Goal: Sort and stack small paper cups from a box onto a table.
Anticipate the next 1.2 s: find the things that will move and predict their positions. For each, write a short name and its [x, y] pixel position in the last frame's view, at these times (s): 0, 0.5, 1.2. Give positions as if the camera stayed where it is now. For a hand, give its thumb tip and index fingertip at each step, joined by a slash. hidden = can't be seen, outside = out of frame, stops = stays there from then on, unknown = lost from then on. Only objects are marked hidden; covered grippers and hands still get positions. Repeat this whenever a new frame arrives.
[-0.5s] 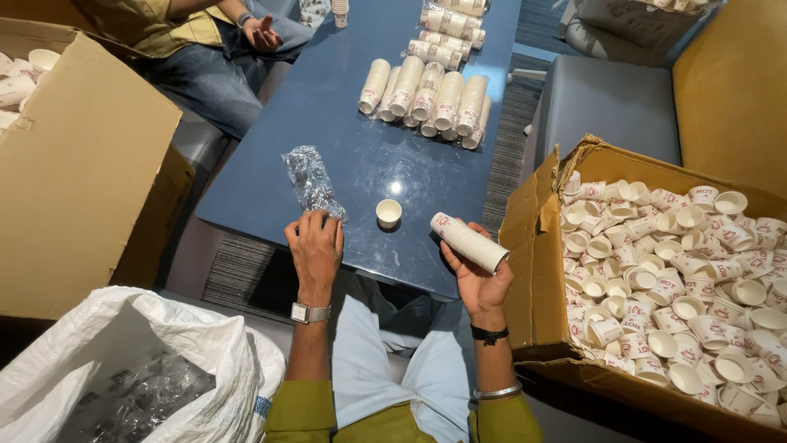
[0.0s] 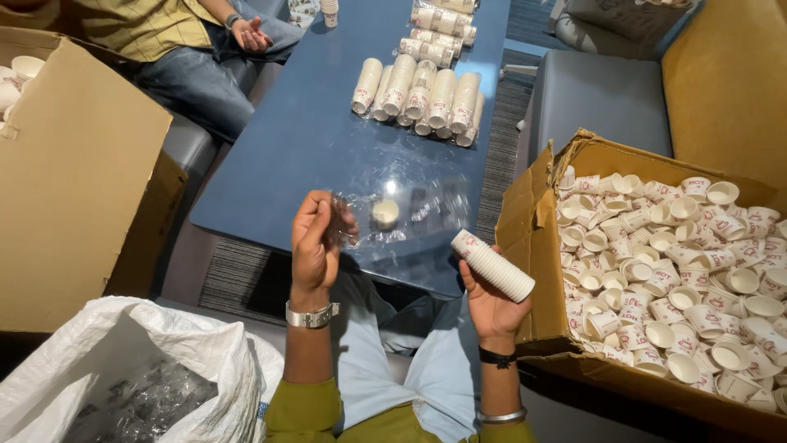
stack of white paper cups: [493, 266] [517, 282] [514, 292]
clear plastic sleeve: [400, 215] [444, 242] [431, 229]
left hand: [320, 203]/[331, 204] [437, 176]/[428, 162] [442, 255]/[436, 255]
right hand: [532, 274]/[495, 249] [549, 291]/[528, 265] [551, 301]/[526, 271]

